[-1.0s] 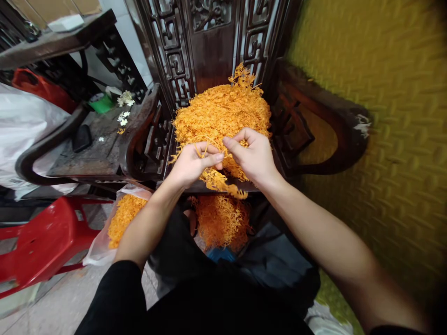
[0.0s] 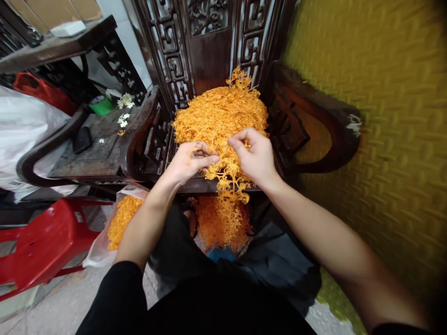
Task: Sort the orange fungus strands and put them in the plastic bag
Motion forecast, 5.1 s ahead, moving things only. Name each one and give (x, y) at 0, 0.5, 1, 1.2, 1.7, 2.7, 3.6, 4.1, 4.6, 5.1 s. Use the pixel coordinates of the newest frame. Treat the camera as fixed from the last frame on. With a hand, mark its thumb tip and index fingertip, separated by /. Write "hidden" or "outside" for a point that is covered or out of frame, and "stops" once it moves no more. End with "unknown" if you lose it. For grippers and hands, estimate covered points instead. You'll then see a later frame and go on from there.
orange branching fungus sprig: (225, 173) (211, 155) (179, 140) (191, 144) (173, 130) (205, 161) (205, 171) (186, 174) (183, 177) (159, 169)
left hand: (223, 163)/(213, 159) (216, 148)/(207, 147) (194, 140)/(184, 143) (198, 142)/(189, 143) (182, 136)/(173, 140) (215, 178)/(209, 136) (199, 178)/(209, 142) (171, 134)/(171, 153) (160, 129)/(167, 159) (122, 124)/(141, 156)
right hand: (232, 135)/(236, 141) (226, 146)/(225, 141) (223, 162)/(228, 165) (251, 127)/(255, 136) (278, 115)/(284, 124) (213, 165)/(211, 163) (230, 143)/(230, 147) (261, 114)/(264, 122) (207, 164)/(208, 167) (235, 150)/(236, 148)

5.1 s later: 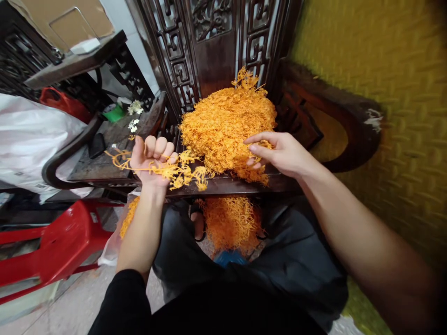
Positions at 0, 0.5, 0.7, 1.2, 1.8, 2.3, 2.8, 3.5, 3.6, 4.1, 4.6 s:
orange branching fungus sprig: (166, 170) (189, 179) (187, 180) (190, 169) (147, 158) (181, 166) (219, 170) (209, 189) (210, 194) (225, 192) (192, 178)
handful of orange fungus tips: hidden hidden hidden (242, 152) (288, 117) (260, 148) (246, 148) (277, 127) (274, 136) (272, 144) (254, 149)
left hand: (132, 128)/(150, 158) (172, 133)/(174, 162) (185, 152)/(173, 165) (164, 125)/(174, 162) (102, 124)/(139, 159) (139, 122)/(162, 156) (244, 152)/(234, 153) (239, 173)/(230, 178) (239, 192)/(232, 193) (241, 196)/(234, 198) (183, 132)/(194, 149)
right hand: (242, 149)/(243, 147) (210, 169)/(208, 167) (214, 168)/(210, 162) (225, 150)/(223, 148) (262, 125)/(272, 123) (250, 131)/(257, 134) (232, 143)/(238, 145) (252, 123)/(262, 127) (262, 121)/(270, 122) (266, 121)/(273, 132) (245, 141)/(248, 130)

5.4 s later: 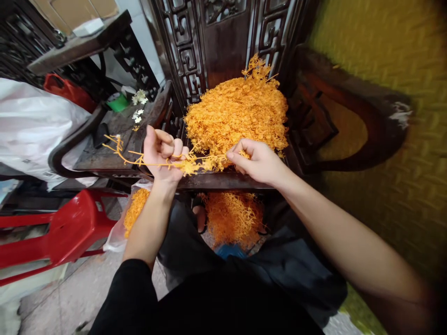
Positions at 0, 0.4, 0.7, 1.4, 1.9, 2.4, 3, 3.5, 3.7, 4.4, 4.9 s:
orange branching fungus sprig: (178, 165) (162, 154) (170, 155) (171, 158) (137, 144) (175, 157) (180, 159) (168, 131) (211, 169) (178, 146) (167, 150)
handful of orange fungus tips: (242, 156) (243, 157) (221, 173) (216, 171) (218, 183) (215, 178) (257, 167) (259, 164) (296, 147) (239, 168) (241, 162)
left hand: (141, 120)/(166, 145) (121, 124)/(145, 136) (120, 124)/(149, 137) (111, 121)/(153, 141) (95, 134)/(123, 137) (131, 122)/(161, 141) (166, 116)/(188, 141) (189, 116)/(191, 135) (226, 161)/(213, 162) (162, 121)/(175, 138) (145, 125)/(158, 139)
right hand: (224, 154)/(235, 161) (230, 160)/(234, 152) (204, 175)/(214, 181) (201, 166)/(208, 180) (205, 183)/(212, 191) (198, 169)/(200, 178) (237, 163)/(234, 170) (239, 161)/(248, 173) (280, 133)/(273, 134) (218, 166)/(222, 172) (220, 161)/(222, 160)

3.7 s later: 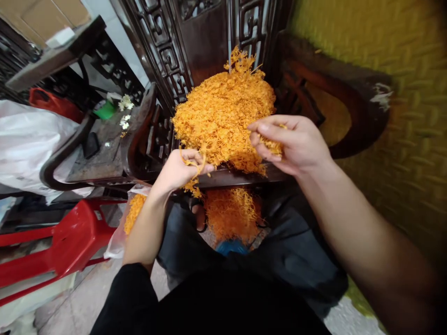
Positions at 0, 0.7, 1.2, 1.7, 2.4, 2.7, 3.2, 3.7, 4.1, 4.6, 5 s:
orange branching fungus sprig: (196, 172) (160, 152) (154, 156) (143, 151) (169, 154) (157, 136) (187, 149) (171, 140) (175, 158) (161, 151) (154, 156)
handful of orange fungus tips: (272, 143) (222, 168) (224, 162) (250, 148) (220, 179) (226, 194) (229, 167) (262, 191) (214, 170) (208, 184) (214, 170)
left hand: (209, 163)/(197, 164) (143, 128)/(158, 144) (128, 134)/(142, 146) (121, 130)/(138, 146) (152, 121)/(166, 140) (152, 122)/(161, 137) (179, 119)/(187, 139) (168, 120)/(174, 137) (166, 117)/(180, 144) (149, 118)/(167, 134) (140, 122)/(158, 141)
right hand: (255, 131)/(250, 132) (201, 168)/(206, 173) (202, 163)/(206, 162) (227, 135)/(230, 144) (198, 174)/(199, 172) (205, 185)/(203, 188) (206, 166)/(200, 149) (227, 184)/(224, 183) (195, 172)/(191, 157) (191, 188)/(192, 191) (197, 169)/(204, 169)

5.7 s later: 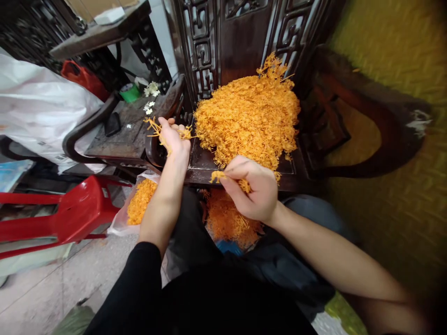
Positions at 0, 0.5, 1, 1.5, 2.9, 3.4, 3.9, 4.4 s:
orange branching fungus sprig: (168, 131) (201, 151) (193, 153) (261, 210) hidden hidden hidden hidden
handful of orange fungus tips: (242, 184) (252, 166) (232, 172) (298, 146) hidden (182, 151) (146, 210) hidden
left hand: (159, 119)/(174, 126) (201, 114)/(211, 139) (180, 114)/(196, 134) (240, 217)/(256, 217) (262, 192)/(258, 157) (189, 144)/(187, 151) (158, 205)/(148, 203) (146, 192)/(152, 186)
right hand: (222, 176)/(226, 182) (231, 166)/(224, 153) (217, 169)/(222, 173) (300, 123)/(297, 134) (246, 140)/(238, 147) (239, 152)/(200, 175) unknown

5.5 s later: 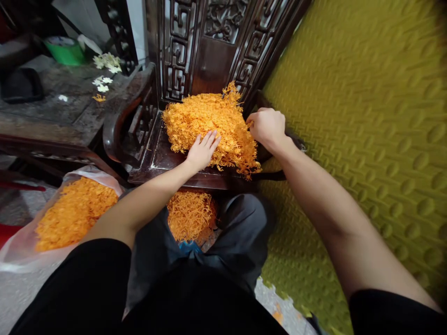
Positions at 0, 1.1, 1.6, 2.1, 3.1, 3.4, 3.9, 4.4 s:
orange branching fungus sprig: (246, 135) (270, 82) (261, 76) (250, 70) (319, 136) (319, 133) (317, 141) (314, 130)
left hand: (211, 155)/(219, 137) (195, 147)/(201, 134) (194, 152)/(202, 141) (200, 155)/(204, 151) (170, 146)/(180, 146) (186, 146)/(169, 125) unknown
right hand: (253, 125)/(248, 122) (306, 60)/(300, 60) unknown

